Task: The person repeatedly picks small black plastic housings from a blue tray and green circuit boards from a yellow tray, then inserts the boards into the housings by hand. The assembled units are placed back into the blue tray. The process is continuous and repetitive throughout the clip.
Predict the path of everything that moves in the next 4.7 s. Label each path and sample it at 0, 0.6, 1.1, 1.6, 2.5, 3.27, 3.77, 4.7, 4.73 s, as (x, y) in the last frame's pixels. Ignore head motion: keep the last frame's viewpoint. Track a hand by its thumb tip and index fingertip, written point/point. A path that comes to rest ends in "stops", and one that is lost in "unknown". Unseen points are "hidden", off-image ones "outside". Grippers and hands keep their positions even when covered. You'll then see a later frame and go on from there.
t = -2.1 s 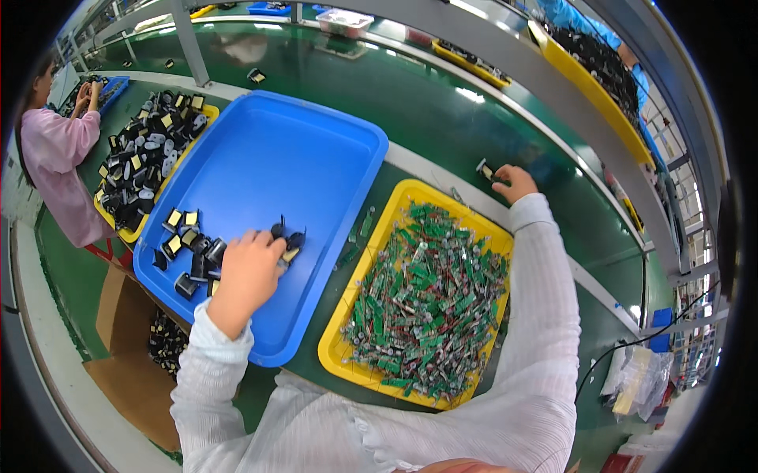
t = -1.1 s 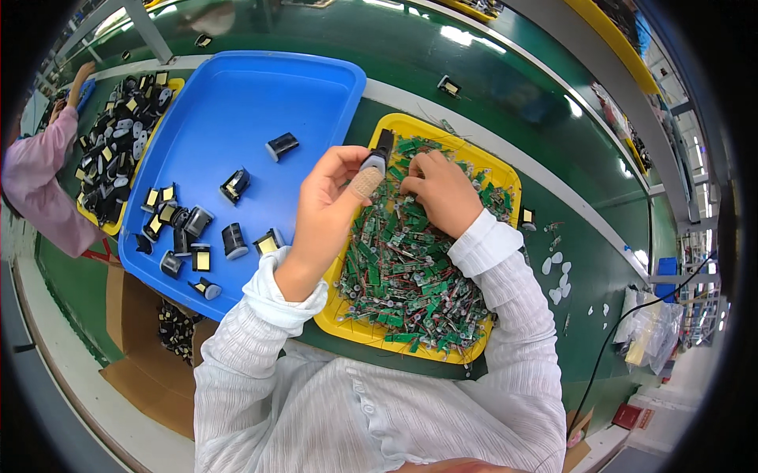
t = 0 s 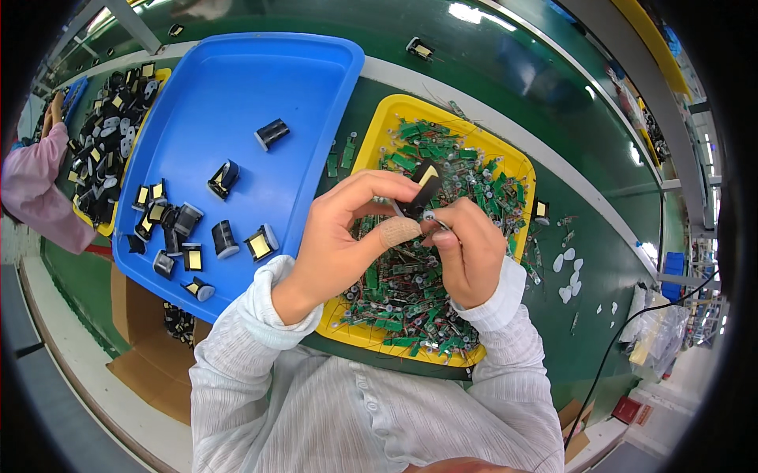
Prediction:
black plastic housing with grey cap: (419, 192) (423, 193) (415, 198) (427, 201) (407, 199) (403, 208) (402, 213) (403, 201) (403, 201)
green circuit board with wires: (436, 222) (427, 222) (414, 230) (420, 225) (408, 223) (430, 215) (424, 223) (408, 220) (408, 219)
left hand: (411, 229)/(410, 196) (413, 233)/(411, 203) (396, 225)/(401, 201) (405, 227)/(412, 205) (398, 214)/(396, 195) (401, 209)/(408, 173) (406, 219)/(411, 182) (387, 217)/(414, 175) (384, 217)/(411, 174)
right hand: (423, 234)/(429, 223) (421, 230)/(426, 223) (408, 244)/(411, 222) (417, 237)/(418, 229) (410, 231)/(408, 217) (433, 225)/(436, 212) (427, 232)/(430, 216) (413, 231)/(423, 225) (413, 230)/(423, 224)

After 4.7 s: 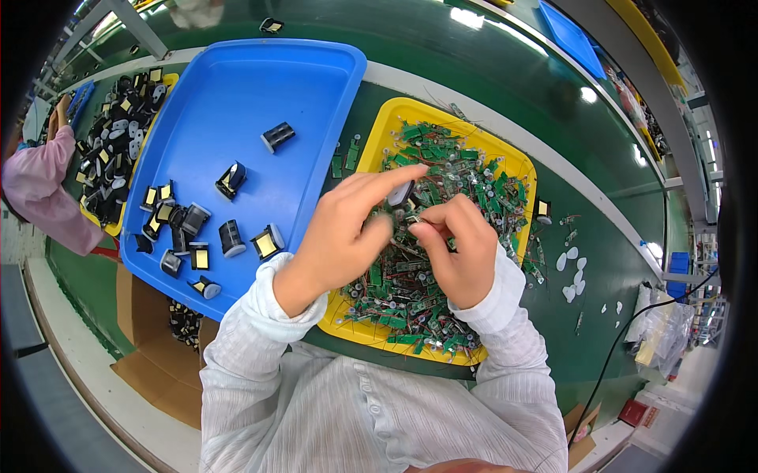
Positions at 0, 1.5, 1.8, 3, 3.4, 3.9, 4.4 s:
black plastic housing with grey cap: (405, 197) (363, 217) (358, 218) (409, 135) (465, 77) (424, 66) (424, 66)
black plastic housing with grey cap: (278, 136) (278, 136) (278, 136) (278, 136) (278, 136) (301, 140) (332, 141)
left hand: (387, 215)/(413, 173) (414, 224)/(430, 171) (412, 223)/(428, 174) (324, 171)/(311, 140) (294, 175)/(300, 149) (308, 157)/(292, 143) (345, 156)/(333, 145)
right hand: (415, 228)/(426, 222) (422, 228)/(426, 214) (419, 229)/(422, 215) (470, 165)/(476, 152) (482, 88)/(480, 79) (417, 170)/(420, 157) (406, 175)/(418, 157)

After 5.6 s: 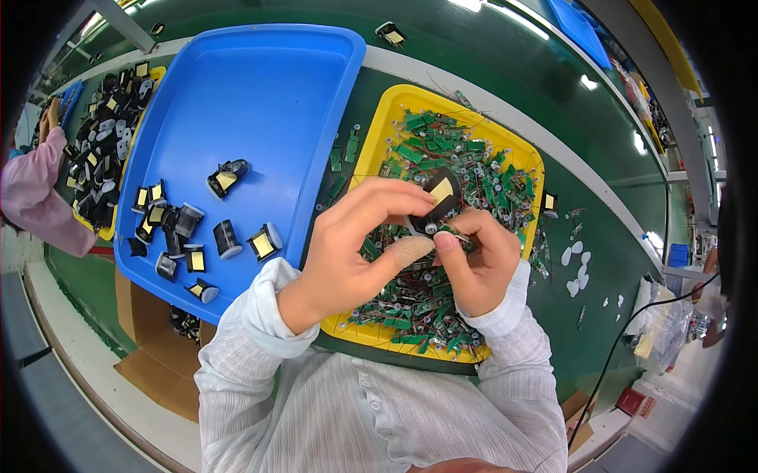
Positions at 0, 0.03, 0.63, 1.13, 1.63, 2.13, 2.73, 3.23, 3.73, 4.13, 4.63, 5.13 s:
black plastic housing with grey cap: (435, 201) (435, 201) (434, 211) (438, 209) (431, 211) (431, 215) (424, 214) (421, 225) (408, 206) (393, 224) (404, 229) (405, 231)
green circuit board with wires: (456, 235) (456, 235) (439, 239) (432, 232) (422, 239) (421, 241) (423, 232) (414, 243) (413, 232) (431, 233) (437, 234) (439, 236)
left hand: (423, 243)/(425, 208) (423, 244)/(425, 208) (411, 238)/(415, 218) (417, 236)/(421, 215) (410, 234)/(413, 215) (413, 230)/(411, 215) (406, 225)/(414, 209) (403, 242)/(407, 219) (402, 227)/(400, 202) (395, 220)/(400, 181) (401, 224)/(407, 188) (406, 230)/(408, 193)
right hand: (432, 239)/(443, 237) (432, 239)/(444, 238) (420, 244)/(430, 234) (428, 238)/(430, 232) (420, 244)/(423, 234) (418, 247)/(420, 234) (427, 240)/(424, 231) (415, 251)/(417, 241) (419, 239)/(417, 222) (432, 247)/(435, 228) (438, 240)/(441, 222) (439, 246)/(447, 226)

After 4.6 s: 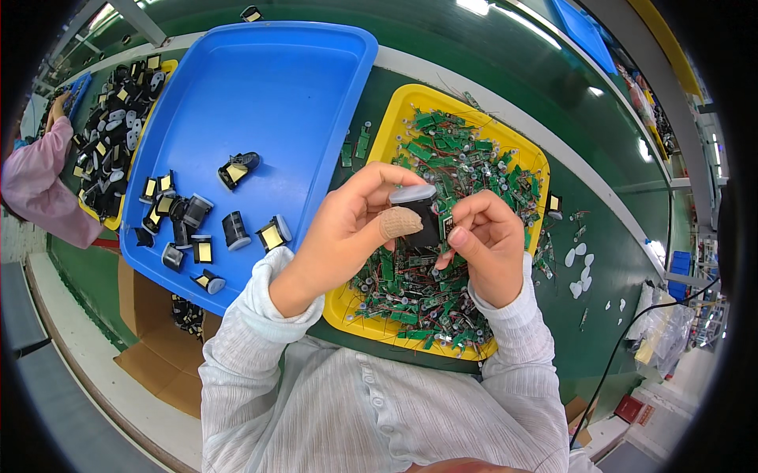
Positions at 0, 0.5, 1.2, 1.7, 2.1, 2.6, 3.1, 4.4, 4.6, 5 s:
black plastic housing with grey cap: (418, 216) (414, 218) (434, 224) (441, 219) (371, 239) (490, 60) (429, 41) stops
black plastic housing with grey cap: (249, 160) (249, 160) (249, 160) (249, 160) (249, 160) hidden hidden (445, 209) (448, 202) (445, 201)
left hand: (412, 217)/(418, 183) (416, 223)/(419, 187) (420, 231)/(420, 188) (428, 234)/(438, 171) (421, 234)/(423, 166) (278, 164)/(246, 145) (250, 150)/(243, 145) (435, 240)/(436, 206) (437, 242)/(436, 205) (438, 245)/(435, 212)
right hand: (447, 233)/(450, 216) (448, 239)/(456, 221) (442, 241)/(441, 240) (432, 236)/(441, 230) (435, 240)/(439, 222) (497, 70)/(501, 64) (427, 186)/(432, 171) (444, 243)/(452, 231) (447, 238)/(460, 228) (451, 243)/(464, 239)

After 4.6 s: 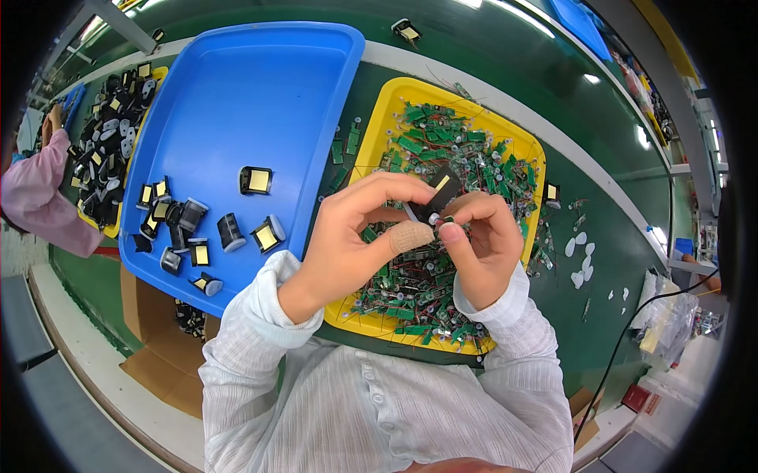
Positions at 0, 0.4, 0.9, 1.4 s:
green circuit board with wires: (445, 221) (455, 234) (441, 239) (430, 240)
left hand: (428, 236)/(426, 198) (429, 239)/(425, 205) (420, 236)/(421, 214) (416, 231)/(421, 212)
right hand: (439, 231)/(452, 221) (444, 236)/(457, 231) (432, 248)/(445, 239) (422, 247)/(436, 235)

